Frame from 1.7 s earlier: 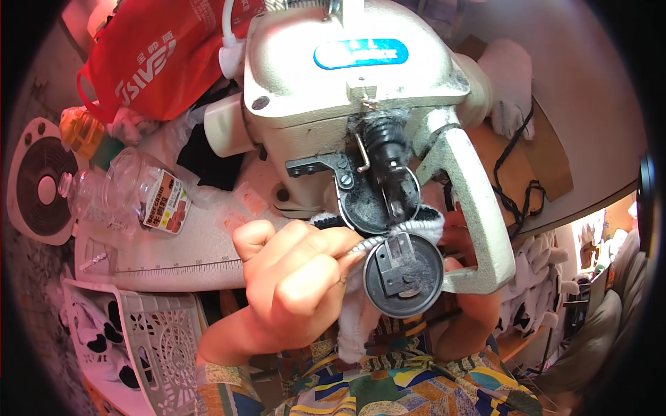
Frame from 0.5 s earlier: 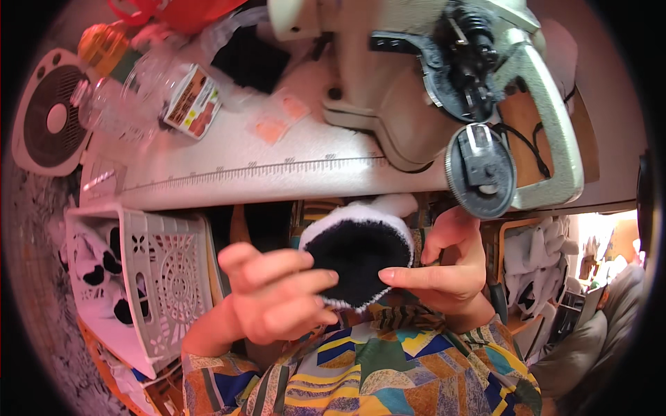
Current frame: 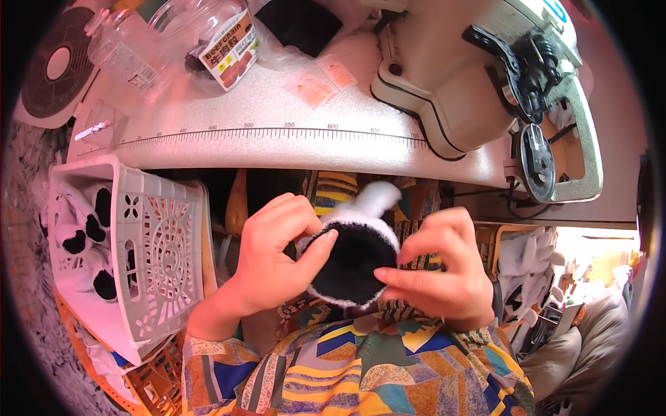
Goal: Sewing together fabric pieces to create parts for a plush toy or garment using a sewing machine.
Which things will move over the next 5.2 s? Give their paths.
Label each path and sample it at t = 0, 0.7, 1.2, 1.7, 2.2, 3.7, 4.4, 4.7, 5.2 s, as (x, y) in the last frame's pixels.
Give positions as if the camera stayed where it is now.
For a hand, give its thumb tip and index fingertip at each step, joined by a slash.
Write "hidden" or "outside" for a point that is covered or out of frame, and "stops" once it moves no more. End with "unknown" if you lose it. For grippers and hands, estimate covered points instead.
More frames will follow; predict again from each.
white fleece glove with black lining: (352, 255) (344, 237) (317, 207) (313, 207) (322, 211) (349, 265) (289, 257) (41, 310) (90, 268)
left hand: (331, 238)/(314, 241) (328, 204)/(320, 209) (357, 260)/(305, 211) (322, 225)/(289, 207) (299, 247)/(290, 231) (366, 301)/(356, 279) (280, 300)/(272, 290) unknown
right hand: (394, 292)/(385, 276) (404, 250)/(411, 233) (384, 252)/(354, 236) (322, 271)/(327, 265) (381, 221)/(380, 199) (366, 293)/(363, 259) (334, 274)/(330, 259) (319, 256)/(307, 238) (321, 241)/(310, 226)

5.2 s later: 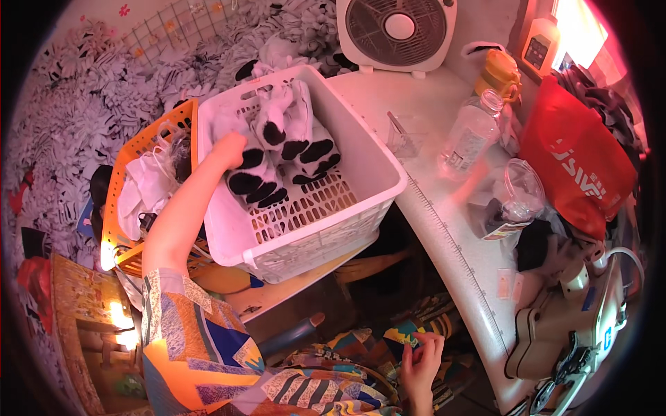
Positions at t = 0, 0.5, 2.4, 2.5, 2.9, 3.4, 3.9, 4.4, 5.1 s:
white fleece glove with black lining: (241, 144) (262, 134) hidden hidden hidden hidden hidden hidden hidden
white fleece glove with black lining: hidden hidden hidden hidden outside outside outside outside (408, 379)
left hand: (232, 151)/(238, 146) (247, 156)/(248, 144) (428, 407)/(448, 406) outside outside/(483, 410) outside outside/(451, 413) (446, 410)/(448, 406) (442, 328)/(438, 322)
right hand: (406, 348)/(416, 336) (450, 385)/(457, 385) unknown

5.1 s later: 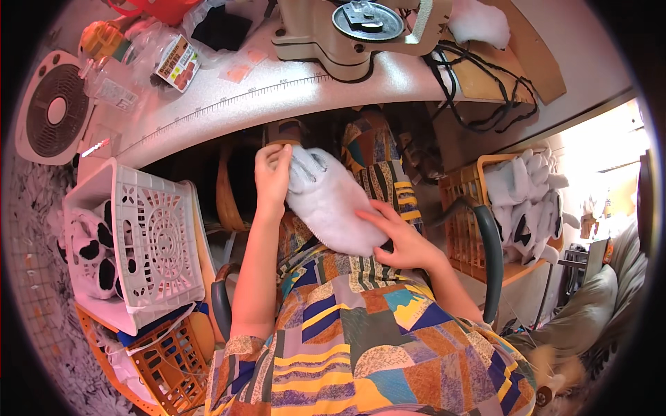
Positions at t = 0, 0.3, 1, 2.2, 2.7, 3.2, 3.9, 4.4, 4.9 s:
white fleece glove with black lining: (331, 203) (337, 211) (332, 169) (319, 200) (301, 227) (266, 187) (291, 187) (267, 196) (292, 214)
left hand: (286, 147)/(284, 149) (319, 198)/(303, 203) (341, 205)/(346, 193) (307, 217)/(314, 187) (251, 200)/(283, 186) (269, 203)/(245, 225) (299, 225)/(292, 221) (258, 185)/(237, 173) (274, 195)/(272, 181)
right hand: (378, 252)/(361, 213) (373, 232)/(364, 223) (352, 184)/(345, 162) (334, 177)/(327, 148) (323, 188)/(297, 166) (295, 198)/(285, 178) (290, 174)/(312, 169) (290, 222)/(260, 180) (364, 211)/(285, 160)

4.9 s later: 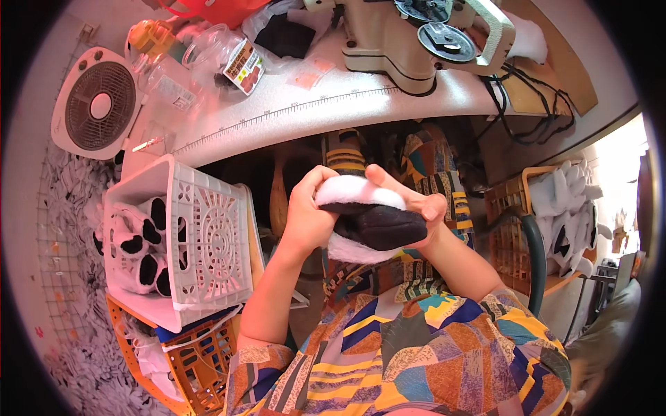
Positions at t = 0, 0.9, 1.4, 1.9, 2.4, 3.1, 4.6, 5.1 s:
white fleece glove with black lining: (364, 218) (338, 197) (363, 198) (347, 211) (350, 192) (374, 206) (374, 189) (384, 195)
left hand: (342, 201)/(341, 187) (365, 214)/(368, 201) (357, 212)/(356, 196) (327, 205)/(326, 181) (363, 205)/(348, 186) (393, 231)/(382, 208) (373, 209)/(359, 191) (393, 231)/(384, 210)
right hand: (436, 216)/(365, 166) (363, 201)/(358, 167) (365, 183)/(364, 150) (367, 238)/(324, 165) (365, 203)/(350, 177) (377, 198)/(378, 188) (382, 179)/(375, 159) (372, 179)/(384, 174)

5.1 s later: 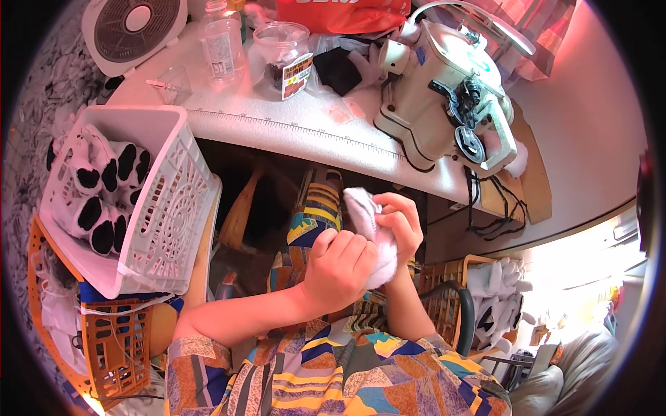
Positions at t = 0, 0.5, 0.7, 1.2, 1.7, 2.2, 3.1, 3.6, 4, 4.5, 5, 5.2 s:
white fleece glove with black lining: (371, 237) (341, 239) (339, 245) (355, 228) (375, 238) (351, 260) (372, 229) (324, 245) (330, 244) (386, 214) (359, 228) (368, 217)
left hand: (367, 269)/(370, 248) (334, 212)/(333, 181) (331, 223)/(326, 198) (344, 234)/(348, 215) (358, 253)/(367, 235) (340, 231)/(348, 216) (361, 243)/(347, 190) (315, 219)/(298, 216) (282, 259)/(298, 215) (300, 233)/(322, 189) (338, 239)/(347, 223) (369, 267)/(388, 250)
right hand: (365, 221)/(378, 220) (346, 244)/(340, 193) (349, 255)/(338, 192) (344, 234)/(359, 207) (366, 216)/(388, 182) (367, 259)/(348, 193) (384, 219)/(390, 203) (371, 235)/(374, 224) (361, 228)/(368, 216) (375, 242)/(374, 226) (365, 240)/(372, 238) (375, 225)/(380, 226)

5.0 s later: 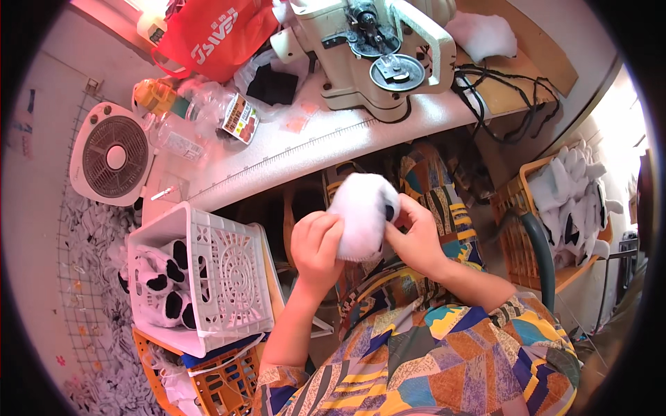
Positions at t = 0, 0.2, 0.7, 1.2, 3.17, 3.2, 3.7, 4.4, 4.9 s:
white fleece glove with black lining: (361, 215) (357, 204) (349, 200) (325, 224) (274, 236) (273, 237) (285, 238) (287, 247) (325, 259)
left hand: (349, 234)/(340, 221) (381, 251)/(376, 234) (366, 202)/(371, 176) (326, 207)/(338, 166) (316, 198)/(272, 176) (316, 200)/(272, 178) (337, 208)/(296, 178) (348, 217)/(302, 176) (386, 249)/(379, 201)
right hand: (375, 223)/(382, 216) (375, 204)/(382, 201) (352, 243)/(351, 243) (350, 269)/(352, 264) (319, 292)/(305, 285) (316, 293)/(296, 286) (310, 313)/(299, 310) (314, 328)/(306, 325) (355, 265)/(349, 202)

